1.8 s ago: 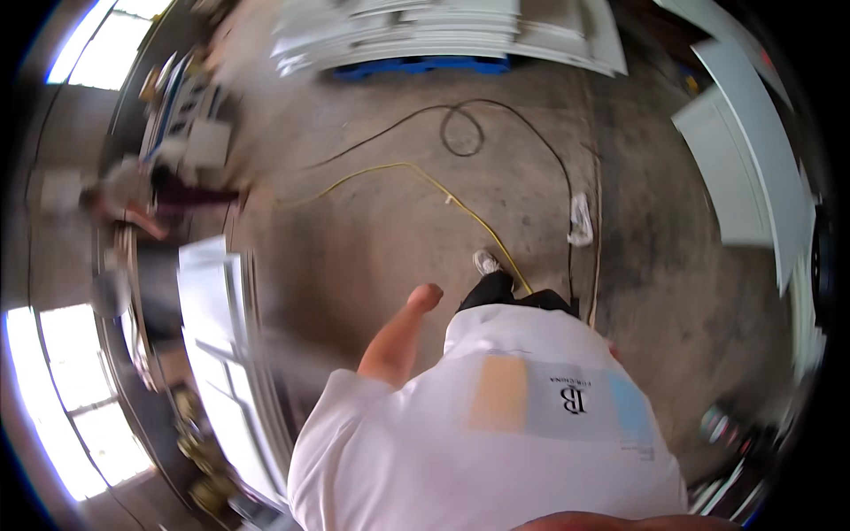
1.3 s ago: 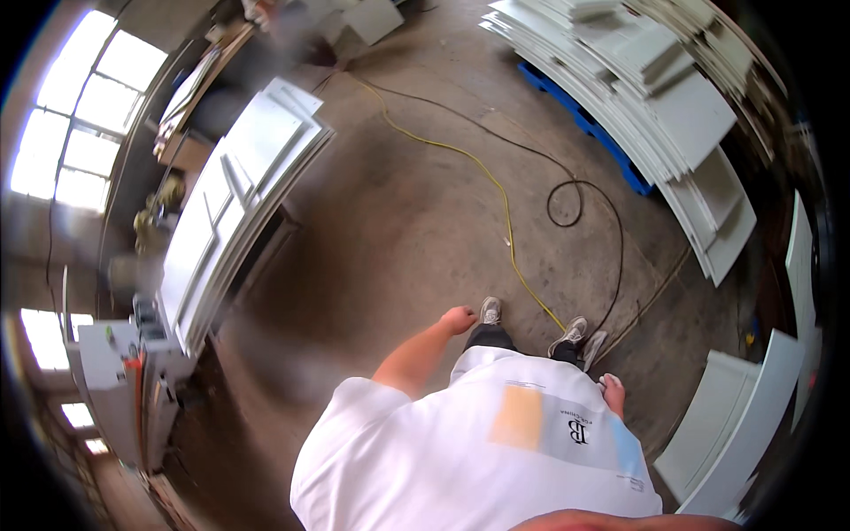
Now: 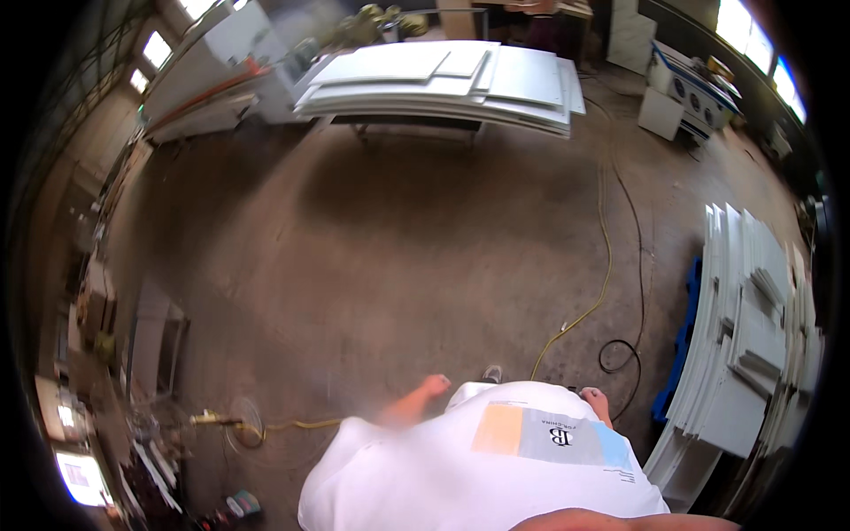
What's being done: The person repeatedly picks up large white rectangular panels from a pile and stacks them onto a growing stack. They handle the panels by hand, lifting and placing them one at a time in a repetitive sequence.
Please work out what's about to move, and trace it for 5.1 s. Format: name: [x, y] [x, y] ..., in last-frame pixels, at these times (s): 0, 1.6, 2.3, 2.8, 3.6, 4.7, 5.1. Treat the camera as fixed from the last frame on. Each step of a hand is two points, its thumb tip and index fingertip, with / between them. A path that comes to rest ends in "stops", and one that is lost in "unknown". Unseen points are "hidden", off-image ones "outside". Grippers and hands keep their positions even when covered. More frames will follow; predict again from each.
left hand: [452, 383]/[450, 385] [503, 395]/[500, 395] [559, 421]/[554, 417] [618, 400]/[613, 399] [614, 463]/[608, 460] [571, 509]/[568, 509] [556, 502]/[554, 501]
right hand: [587, 393]/[584, 394] [603, 482]/[600, 480] [591, 515]/[588, 514] [658, 483]/[655, 482] [688, 463]/[685, 462] [666, 486]/[664, 484] [665, 500]/[664, 499]

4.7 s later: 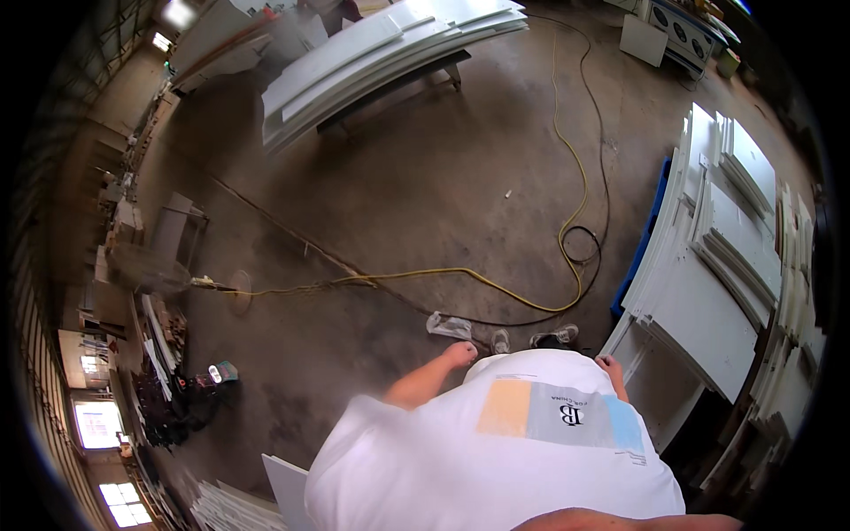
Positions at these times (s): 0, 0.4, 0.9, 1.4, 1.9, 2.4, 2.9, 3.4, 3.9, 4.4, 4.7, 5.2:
strapped bundle of narrow white panels: [737, 243] [737, 243] [737, 243] [737, 243] [737, 243] [737, 243] [737, 243] [730, 244] [725, 259] [724, 265] [721, 283] [724, 294]
left hand: [475, 354]/[473, 356] [458, 338]/[459, 341] [474, 340]/[474, 341] [472, 329]/[471, 330] [491, 335]/[487, 333] [554, 316]/[551, 314] [657, 264]/[653, 261] [713, 218]/[712, 208] [680, 272]/[679, 266] [673, 248]/[666, 257] [672, 254]/[664, 267] [676, 284]/[668, 283]
right hand: [598, 362]/[597, 361] [603, 394]/[603, 394] [587, 385]/[585, 387] [577, 412]/[575, 413] [595, 406]/[593, 407] [621, 401]/[616, 401] [599, 425]/[596, 424] [625, 397]/[621, 398] [724, 289]/[710, 299] [705, 288]/[688, 297] [688, 294]/[672, 297] [717, 317]/[702, 325]

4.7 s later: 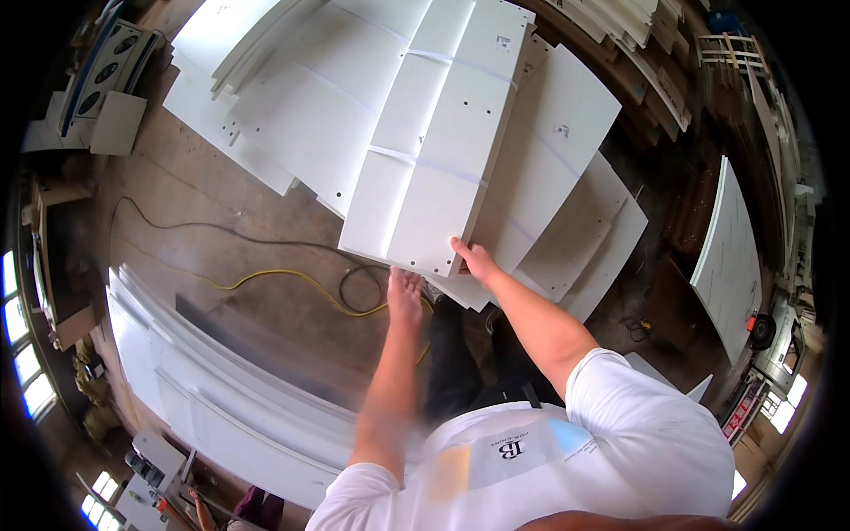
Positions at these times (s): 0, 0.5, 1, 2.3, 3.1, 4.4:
strapped bundle of narrow white panels: [441, 133] [463, 136] [506, 207] [527, 211] [566, 321] [553, 227]
left hand: [390, 267]/[405, 260] [437, 275]/[432, 271] [433, 342]/[423, 334] [472, 331]/[463, 324] [512, 405]/[486, 386] [483, 374]/[478, 368]
right hand: [454, 238]/[451, 248] [501, 167]/[500, 175] [520, 268]/[512, 267] [574, 212]/[558, 212] [596, 312]/[579, 308] [574, 332]/[572, 329]

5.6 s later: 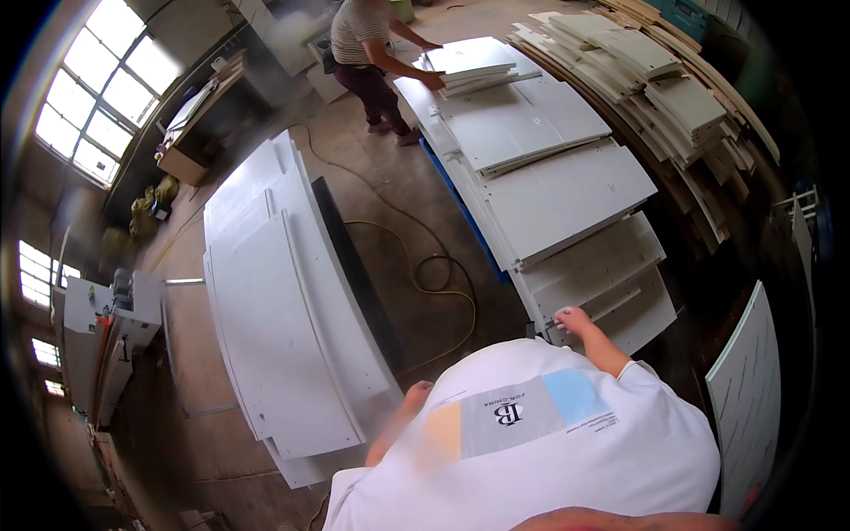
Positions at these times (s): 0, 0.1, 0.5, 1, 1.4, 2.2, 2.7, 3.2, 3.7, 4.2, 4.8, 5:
left hand: [432, 386]/[433, 385] [429, 387]/[431, 385] [427, 366]/[428, 366] [446, 365]/[447, 364] [438, 371]/[439, 372] [441, 367]/[441, 365] stops
right hand: [557, 316]/[556, 318] [552, 317]/[552, 319] [562, 338]/[563, 339] [566, 330]/[565, 332] [563, 334]/[563, 336] stops

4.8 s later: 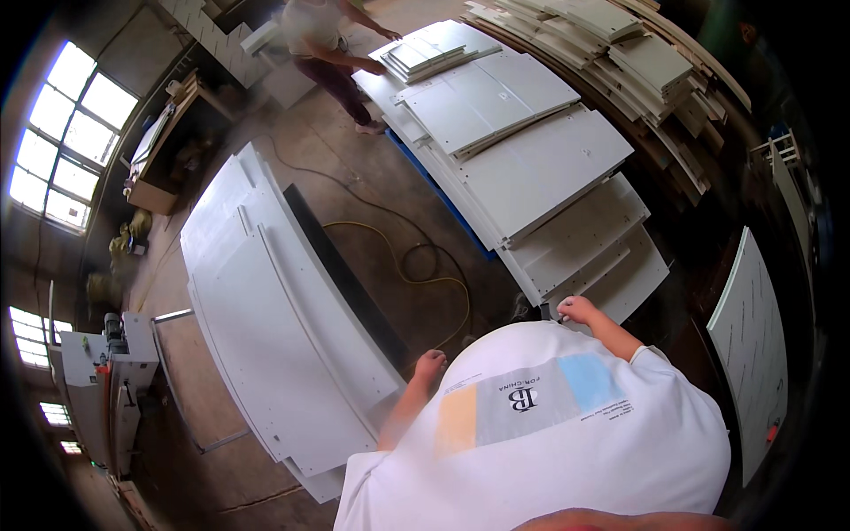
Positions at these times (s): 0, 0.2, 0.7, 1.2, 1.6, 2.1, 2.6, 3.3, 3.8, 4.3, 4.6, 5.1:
large white grooved panel: [263, 354] [263, 354] [263, 354] [263, 354] [263, 354] [263, 354] [263, 354] [263, 354] [263, 354] [263, 354] [263, 354] [285, 370]
left hand: [445, 356]/[446, 355] [446, 357]/[447, 356] [449, 357]/[449, 356] [448, 357]/[448, 356] [447, 359]/[446, 358] [444, 360]/[444, 358] [445, 359]/[445, 358] [444, 365]/[444, 363] [503, 420]/[500, 419] [454, 430]/[455, 428] [384, 450]/[389, 450] [368, 450]/[376, 442]
right hand: [560, 310]/[560, 312] [560, 311]/[560, 314] [560, 311]/[561, 314] [561, 313]/[562, 316] [560, 314]/[561, 317] [560, 314]/[561, 317] [559, 316]/[559, 318] [570, 312]/[570, 312] [555, 316]/[556, 316] [558, 303]/[559, 305] [547, 319]/[551, 318] [484, 348]/[486, 342]

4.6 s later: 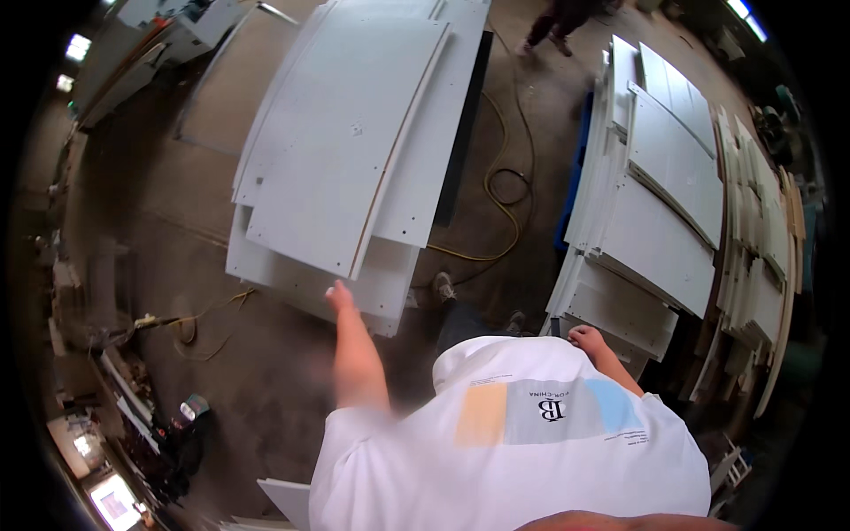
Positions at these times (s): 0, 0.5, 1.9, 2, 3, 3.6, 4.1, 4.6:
large white grooved panel: [341, 143] [347, 136] [573, 205] [599, 211] [665, 237] [665, 229] [660, 237] [660, 237]
left hand: [337, 282]/[339, 286] [326, 268]/[338, 270] [389, 265]/[386, 269] [412, 232]/[415, 239] [540, 249]/[531, 251] [558, 262]/[552, 262] [484, 278]/[484, 282] [416, 292]/[418, 293]
right hand: [570, 331]/[570, 333] [529, 297]/[531, 294] [586, 286]/[562, 287] [606, 297]/[582, 295] [646, 293]/[638, 306] [637, 291]/[634, 304] [543, 284]/[542, 290] [532, 286]/[530, 293]

